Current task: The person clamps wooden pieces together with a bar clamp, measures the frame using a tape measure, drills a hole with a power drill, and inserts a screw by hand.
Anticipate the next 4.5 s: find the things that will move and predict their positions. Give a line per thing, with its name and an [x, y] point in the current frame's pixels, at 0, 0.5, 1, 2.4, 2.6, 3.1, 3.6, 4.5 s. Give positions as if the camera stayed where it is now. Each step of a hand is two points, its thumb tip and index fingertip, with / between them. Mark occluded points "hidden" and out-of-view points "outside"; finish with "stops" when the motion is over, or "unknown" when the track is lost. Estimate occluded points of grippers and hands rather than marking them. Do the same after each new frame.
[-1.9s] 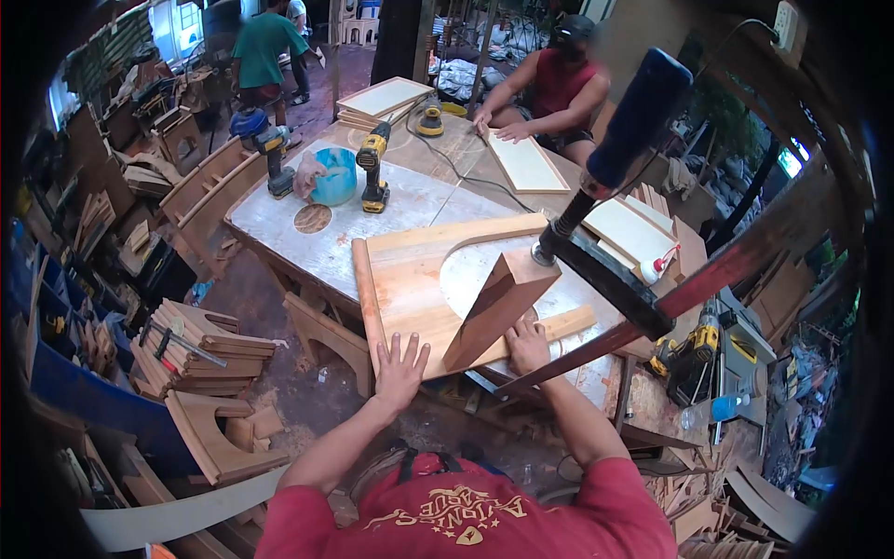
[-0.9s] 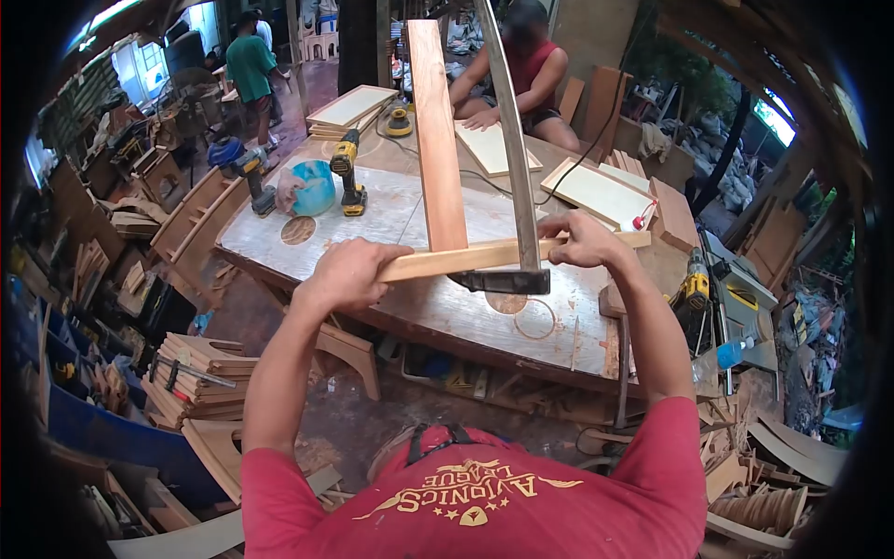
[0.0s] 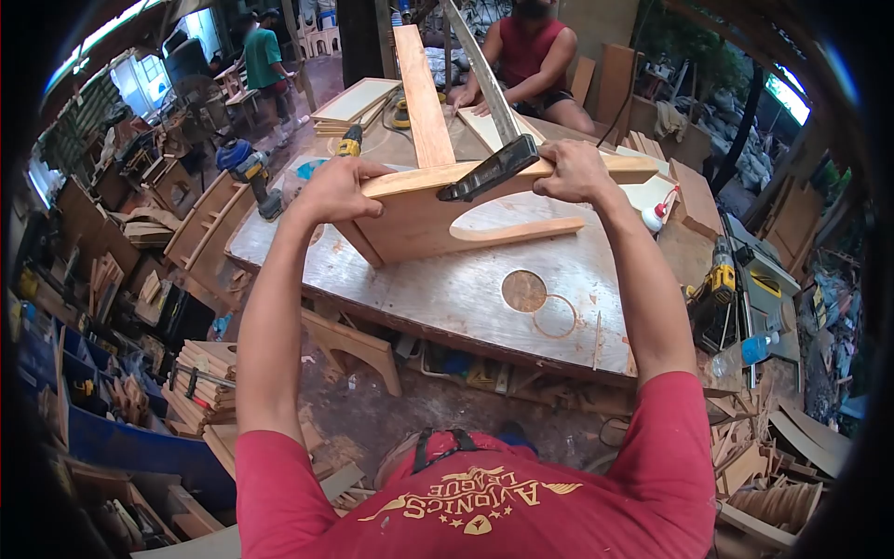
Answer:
arched wooden panel: [426, 217] [427, 219] [436, 235] [479, 301] [427, 314] [437, 313] [442, 284] [454, 285]
straight wooden plank: [423, 101] [425, 98] [430, 114] [430, 169] [481, 217] [522, 336] [501, 278] [469, 275]
bar clamp with blue handle: [482, 77] [483, 78] [500, 102] [522, 167] [636, 182] [701, 367] [671, 316] [566, 295]
left hand: [373, 212]/[389, 177] [375, 205]/[393, 170] [387, 254]/[406, 218] [413, 352]/[431, 308] [419, 379]/[435, 347] [418, 383]/[432, 361] [418, 345]/[433, 326] [466, 300]/[429, 202]
right hand: [543, 187]/[536, 161] [543, 180]/[533, 155] [554, 224]/[542, 198] [565, 316]/[548, 292] [546, 359]/[534, 331] [526, 384]/[514, 357] [525, 356]/[510, 326] [573, 31]/[502, 8]

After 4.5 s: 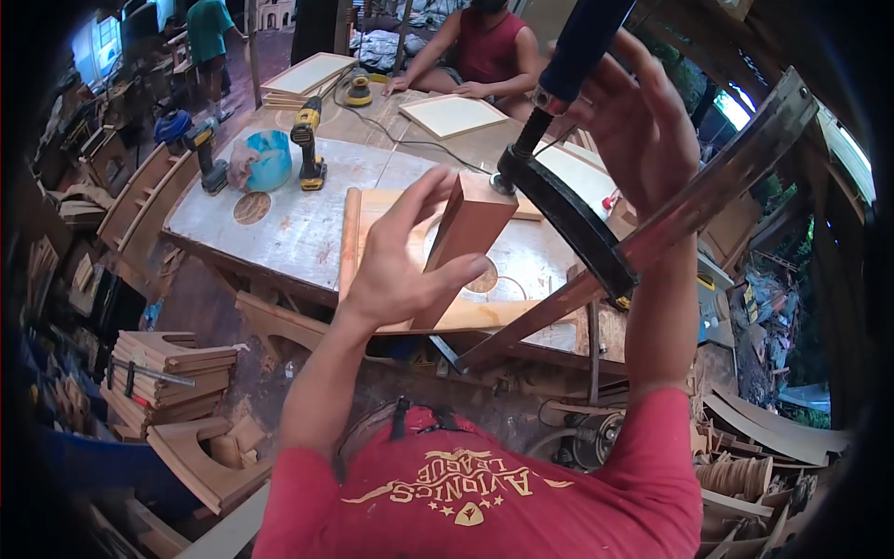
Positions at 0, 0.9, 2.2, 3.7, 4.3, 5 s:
bar clamp with blue handle: [603, 259] [601, 253] [579, 264] [514, 258] [489, 259] [483, 254]
left hand: [486, 267]/[440, 171] [580, 266]/[538, 207] [564, 279]/[546, 268] [552, 266]/[498, 196] [519, 269]/[497, 260] [514, 285]/[464, 209]
right hand: [655, 59]/[580, 14] outside [638, 28]/outside [575, 303]/[577, 297] [523, 217]/[520, 174] [590, 315]/[600, 308]

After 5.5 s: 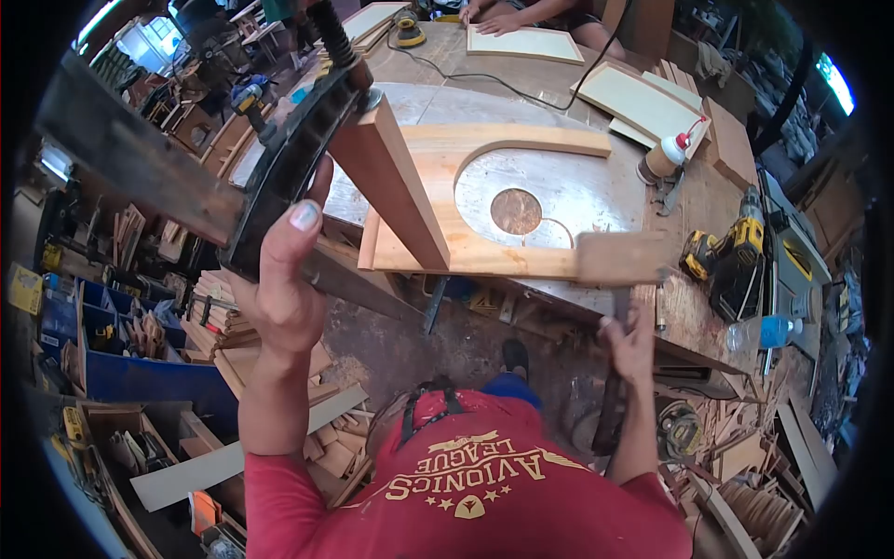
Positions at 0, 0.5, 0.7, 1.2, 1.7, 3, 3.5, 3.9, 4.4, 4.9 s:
bar clamp with blue handle: [268, 203] [264, 189] [265, 203] [270, 190] [268, 194] [259, 189] [258, 194] [261, 198] [262, 200] [229, 199]
wooden mallet: [620, 275] [490, 323] [485, 324] [471, 325] [470, 319] [466, 316] [566, 310] [602, 220] [580, 193] [580, 193]
left hand: [295, 210]/[302, 151] [300, 202]/[288, 161] [293, 196]/[309, 185] [311, 197]/[293, 155] [309, 196]/[295, 153] [293, 199]/[294, 154] [286, 201]/[294, 183] [291, 208]/[308, 208] [292, 215]/[311, 199] [289, 206]/[305, 177]
right hand: [607, 319]/[618, 304] [470, 337]/[475, 332] [464, 340]/[469, 334] [455, 344]/[459, 341] [457, 337]/[459, 339] [451, 334]/[453, 337] [550, 371]/[559, 334] [594, 244]/[601, 248] outside unknown

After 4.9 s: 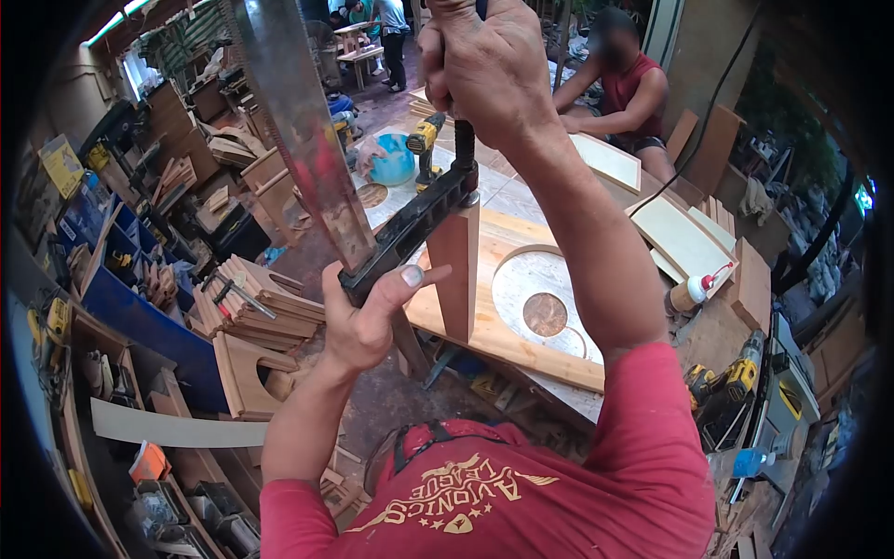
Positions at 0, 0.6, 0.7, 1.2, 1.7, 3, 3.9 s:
arched wooden panel: [485, 286] [485, 286] [485, 286] [485, 286] [486, 289] [482, 321] [482, 321]
bar clamp with blue handle: [380, 252] [374, 251] [377, 253] [374, 256] [379, 255] [352, 245] [365, 239]
left hand: [409, 269]/[420, 248] [405, 268]/[420, 249] [402, 265]/[418, 249] [400, 265]/[413, 262] [404, 271]/[417, 248] [394, 277]/[400, 262] [411, 275]/[420, 258]
right hand: outside/[422, 8] outside/[404, 16] outside/[397, 9] [513, 134]/[516, 95] [470, 351]/[482, 324] [447, 341]/[446, 343] [445, 339]/[442, 346]

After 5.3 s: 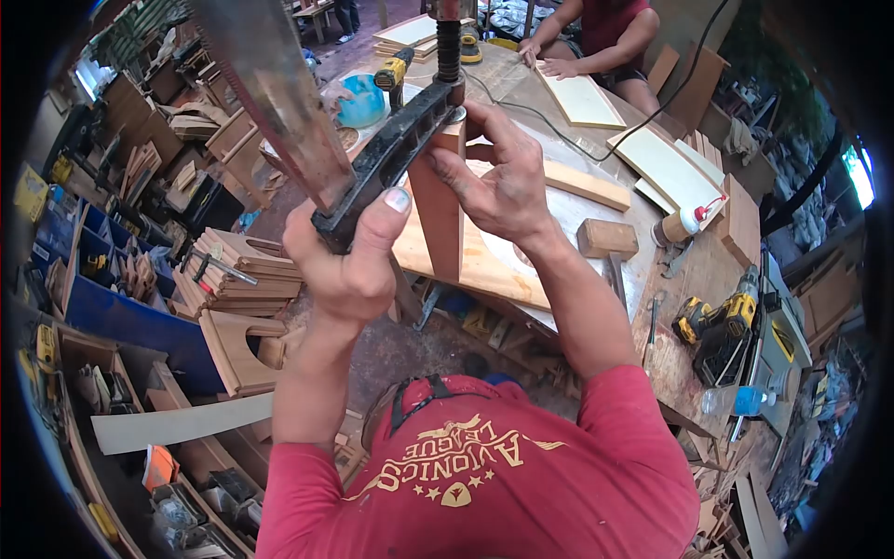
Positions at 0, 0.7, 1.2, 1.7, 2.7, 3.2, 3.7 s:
straight wooden plank: [439, 207] [438, 201] [442, 196] [435, 197] [443, 191] stops
left hand: [390, 191]/[387, 159] [400, 194]/[395, 150] [395, 189]/[395, 202] [399, 192]/[407, 189] [376, 201]/[386, 166] [392, 191]/[402, 154] [390, 194]/[397, 158]
right hand: [435, 152]/[450, 100] [440, 151]/[465, 75] [442, 151]/[464, 73] [435, 159]/[463, 76] [442, 261]/[451, 235] stops

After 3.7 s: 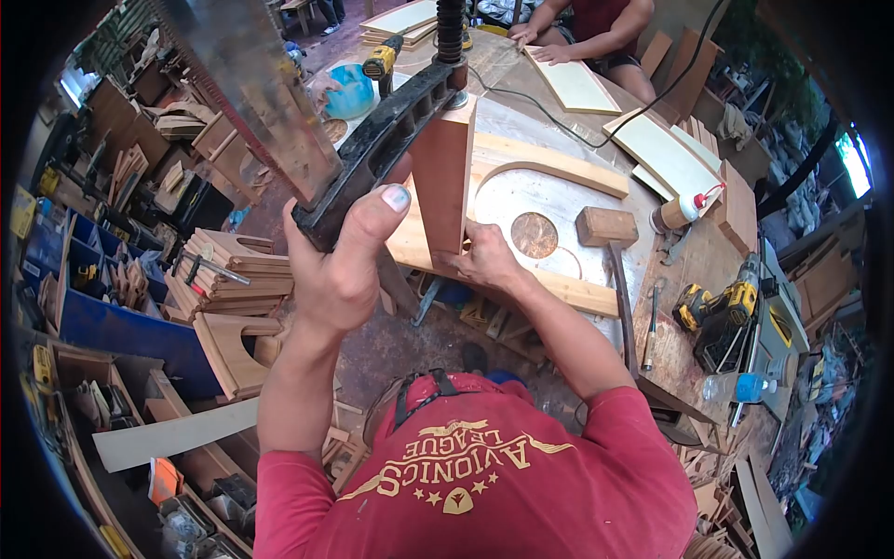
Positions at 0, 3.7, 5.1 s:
arched wooden panel: [475, 200] [475, 200] [458, 190]
straight wooden plank: [443, 182] [459, 180] [410, 196]
bar clamp with blue handle: [349, 175] [357, 175] [251, 212]
left hand: [394, 196]/[399, 153] [379, 181]/[387, 144] [423, 284]/[434, 296]
right hand: [441, 255]/[450, 233] outside [538, 292]/[534, 263]

